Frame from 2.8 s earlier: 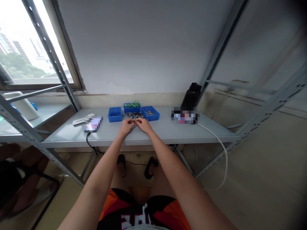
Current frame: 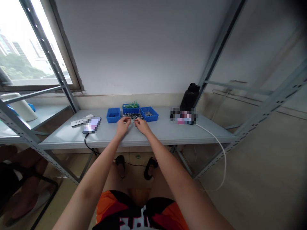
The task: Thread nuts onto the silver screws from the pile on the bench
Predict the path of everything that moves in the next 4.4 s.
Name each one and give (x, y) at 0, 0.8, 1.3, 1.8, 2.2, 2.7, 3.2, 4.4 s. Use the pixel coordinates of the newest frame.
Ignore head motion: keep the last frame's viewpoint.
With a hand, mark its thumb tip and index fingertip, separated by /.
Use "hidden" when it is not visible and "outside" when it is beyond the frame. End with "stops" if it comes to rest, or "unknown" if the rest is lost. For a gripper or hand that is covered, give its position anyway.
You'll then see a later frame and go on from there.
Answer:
left hand: (130, 120)/(130, 119) (125, 119)/(127, 118) (131, 128)/(133, 123) (134, 121)/(133, 121) (132, 119)/(132, 120) (132, 122)/(133, 122) stops
right hand: (134, 122)/(133, 122) (135, 122)/(133, 123) (141, 117)/(139, 117) (140, 117)/(139, 118) (140, 118)/(138, 118) (137, 120)/(136, 121) (136, 121)/(135, 123) (136, 122)/(134, 122)

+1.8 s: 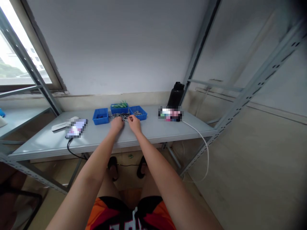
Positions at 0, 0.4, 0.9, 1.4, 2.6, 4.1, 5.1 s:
right hand: (128, 118)/(127, 118) (128, 119)/(127, 119) (126, 121)/(125, 122) (124, 122)/(123, 124) (125, 123)/(123, 123) (126, 121)/(125, 122) (123, 123)/(123, 124)

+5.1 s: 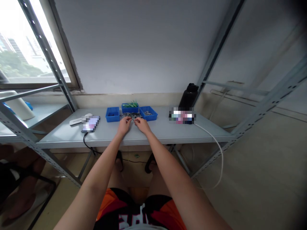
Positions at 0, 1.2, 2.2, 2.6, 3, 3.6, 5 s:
small dark screw: (130, 118) (117, 110) hidden hidden hidden hidden hidden
left hand: (131, 120)/(132, 119) (118, 112)/(119, 111) (130, 118)/(130, 119) (129, 120)/(131, 121) (129, 120)/(131, 121) (129, 118)/(130, 119) (132, 120)/(133, 120)
right hand: (134, 121)/(133, 122) (135, 122)/(134, 120) (138, 120)/(137, 118) (139, 118)/(137, 117) (136, 119)/(135, 120) stops

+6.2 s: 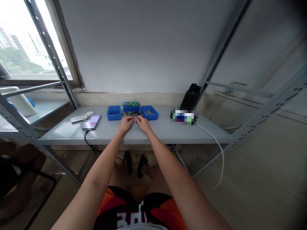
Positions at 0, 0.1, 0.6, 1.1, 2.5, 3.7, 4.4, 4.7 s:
silver screw: (136, 118) (136, 117) (138, 117) (136, 119) (139, 115) (138, 117) (141, 115) hidden
right hand: (136, 119)/(134, 120) (136, 118)/(135, 120) (138, 118)/(137, 119) (136, 121)/(134, 123) (139, 116)/(138, 116) (140, 119)/(137, 119) (142, 117)/(140, 115) (143, 117)/(145, 110)

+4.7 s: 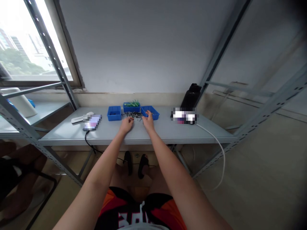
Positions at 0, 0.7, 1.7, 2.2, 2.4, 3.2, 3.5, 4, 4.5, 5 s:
right hand: (143, 117)/(146, 110) (141, 121)/(140, 122) (137, 120)/(136, 120) (135, 122)/(134, 122) (136, 121)/(134, 122) (136, 119)/(136, 120) (137, 119)/(137, 121) (139, 117)/(138, 119) (136, 121)/(135, 123) (139, 118)/(138, 119)

